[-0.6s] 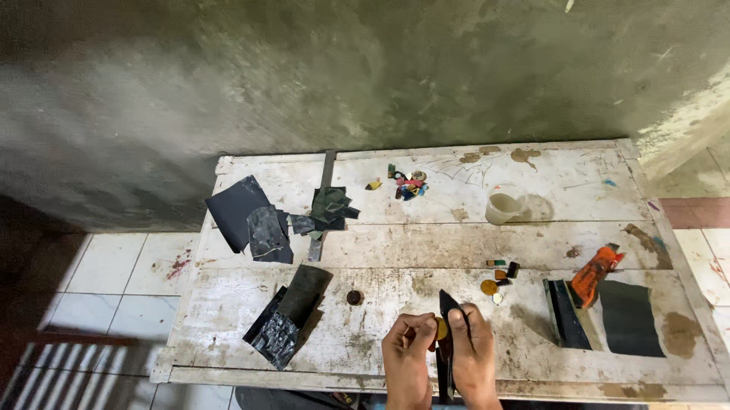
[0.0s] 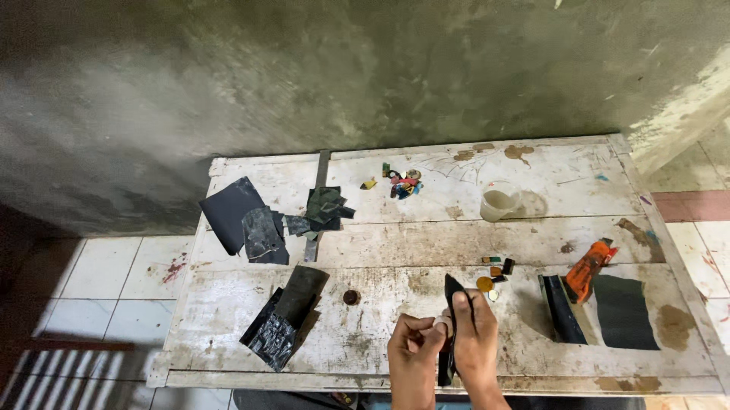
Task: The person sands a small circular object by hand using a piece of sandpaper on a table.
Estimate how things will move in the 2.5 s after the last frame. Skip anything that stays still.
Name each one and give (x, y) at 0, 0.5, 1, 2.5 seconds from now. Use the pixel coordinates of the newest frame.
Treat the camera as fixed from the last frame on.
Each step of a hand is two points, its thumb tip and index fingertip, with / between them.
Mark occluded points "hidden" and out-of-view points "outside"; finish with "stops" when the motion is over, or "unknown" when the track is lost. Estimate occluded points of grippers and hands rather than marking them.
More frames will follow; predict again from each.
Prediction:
small amber disc: (444, 327) (445, 325) (446, 326) (420, 329)
folded black sandpaper: (449, 328) (448, 331) (449, 333) (484, 329)
left hand: (440, 322)/(434, 329) (439, 321)/(440, 315) (440, 321)/(439, 316) (418, 335)/(419, 316)
right hand: (458, 295)/(454, 313) (455, 299)/(452, 317) (455, 300)/(451, 315) (484, 292)/(476, 305)

